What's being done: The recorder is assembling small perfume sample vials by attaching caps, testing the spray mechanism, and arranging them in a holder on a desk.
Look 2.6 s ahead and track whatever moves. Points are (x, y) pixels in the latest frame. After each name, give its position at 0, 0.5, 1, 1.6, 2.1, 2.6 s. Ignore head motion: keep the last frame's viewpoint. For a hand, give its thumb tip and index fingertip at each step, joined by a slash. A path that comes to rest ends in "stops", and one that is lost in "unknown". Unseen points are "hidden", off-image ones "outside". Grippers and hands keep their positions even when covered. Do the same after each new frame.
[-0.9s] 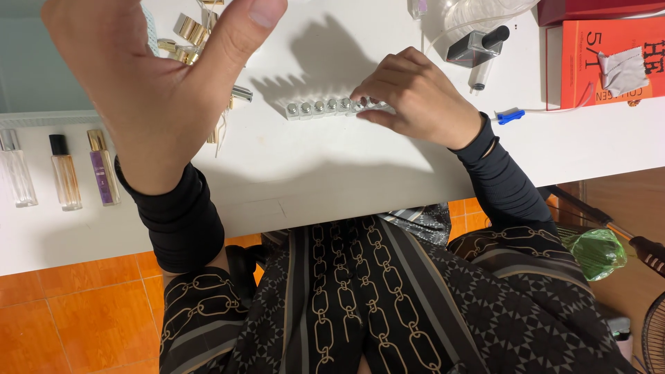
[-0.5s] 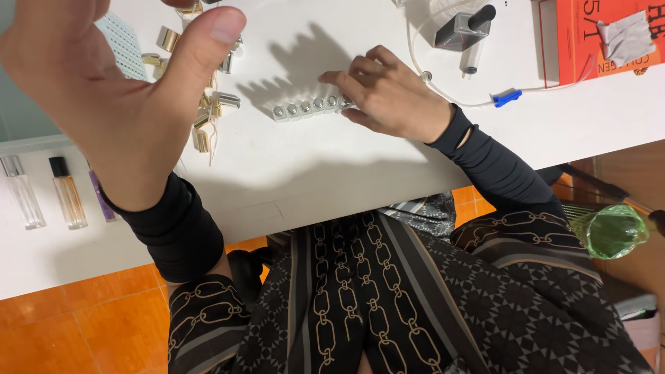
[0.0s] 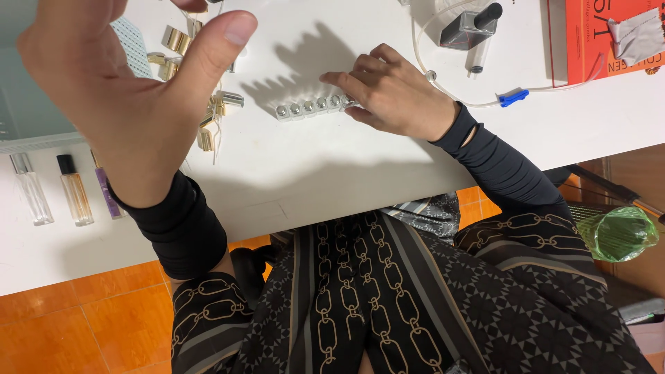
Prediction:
clear glass spray vial: (336, 102) (344, 105) outside (236, 1) (180, 7) (271, 48)
silver metal vial cap: (233, 100) (233, 100) (233, 107) (233, 115) (265, 93) (354, 31)
left hand: (254, 54)/(231, 25) (257, 39)/(229, 9) (298, 68)/outside (150, 32)/(107, 19) (187, 44)/outside (274, 79)/(247, 45)
right hand: (349, 110)/(327, 75) (342, 114)/(351, 97) (349, 32)/outside (240, 109)/(234, 92) (253, 79)/(238, 65) (369, 35)/(372, 6)

